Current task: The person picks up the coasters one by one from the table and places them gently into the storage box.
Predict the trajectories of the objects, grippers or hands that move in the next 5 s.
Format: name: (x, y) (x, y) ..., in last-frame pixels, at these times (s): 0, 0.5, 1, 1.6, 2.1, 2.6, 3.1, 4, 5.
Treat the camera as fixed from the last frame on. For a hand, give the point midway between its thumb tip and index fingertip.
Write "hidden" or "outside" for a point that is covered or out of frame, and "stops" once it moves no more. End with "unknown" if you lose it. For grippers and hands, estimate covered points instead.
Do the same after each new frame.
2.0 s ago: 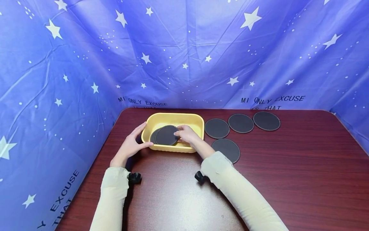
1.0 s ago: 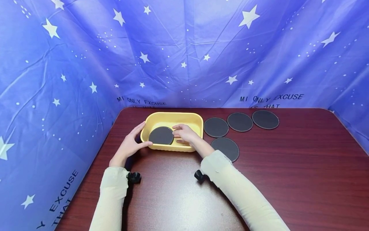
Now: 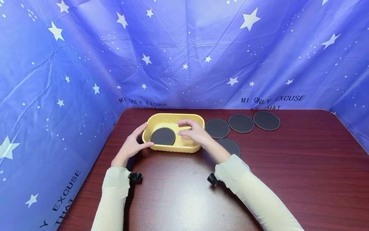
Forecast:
right hand: (180, 129) (191, 131) (205, 134) (224, 137) (232, 141) (235, 143) (235, 148) (234, 151) (238, 146)

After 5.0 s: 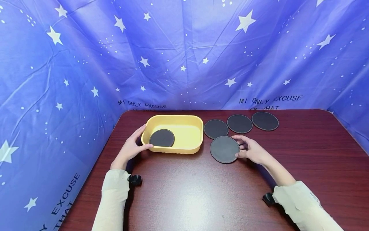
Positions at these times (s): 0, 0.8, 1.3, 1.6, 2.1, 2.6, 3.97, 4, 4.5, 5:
round black coaster: (225, 150) (224, 148) (224, 144) (223, 142) (219, 136) (218, 131) (197, 126) (196, 126) (187, 126) (179, 128)
right hand: (237, 147) (238, 144) (237, 140) (237, 138) (234, 134) (233, 128) (213, 123) (213, 123) (203, 122) (194, 124)

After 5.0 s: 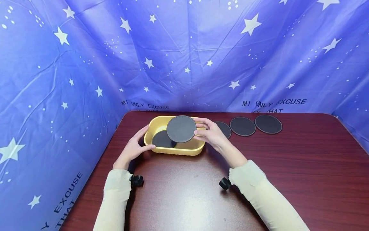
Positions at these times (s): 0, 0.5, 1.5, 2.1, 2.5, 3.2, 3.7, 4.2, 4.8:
round black coaster: (182, 129) (173, 130) (168, 139) (164, 139) stops
right hand: (197, 126) (187, 128) (178, 136) (176, 137) (176, 134) (186, 127) (205, 123) (226, 124) (256, 116)

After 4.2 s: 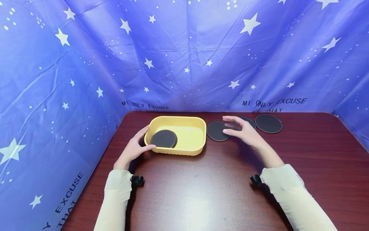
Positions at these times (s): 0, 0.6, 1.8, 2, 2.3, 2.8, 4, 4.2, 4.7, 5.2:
right hand: (226, 123) (256, 116) (285, 113) (283, 117) (280, 121) (278, 125) (284, 122) (286, 122) unknown

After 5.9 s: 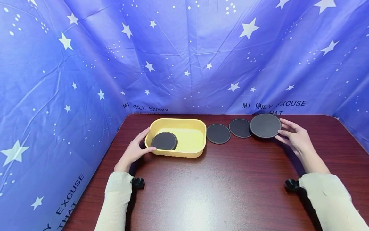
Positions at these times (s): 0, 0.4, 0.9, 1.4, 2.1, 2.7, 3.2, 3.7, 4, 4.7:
round black coaster: (266, 126) (260, 127) (252, 128) (240, 129) (230, 127) (222, 126) (215, 127) (209, 128) (206, 128) (199, 131)
right hand: (283, 126) (277, 127) (268, 127) (256, 126) (245, 124) (237, 122) (230, 123) (224, 123) (221, 124) (213, 126)

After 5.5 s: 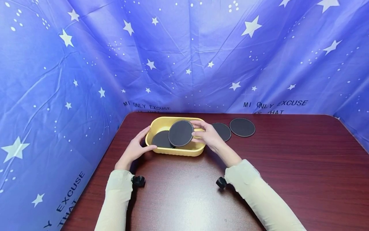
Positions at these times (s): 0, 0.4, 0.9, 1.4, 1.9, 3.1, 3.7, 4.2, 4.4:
round black coaster: (181, 133) (174, 136) (171, 138) (165, 139) stops
right hand: (194, 128) (185, 131) (182, 134) (179, 135) (178, 137) (190, 130) (214, 124) (228, 121) (234, 119)

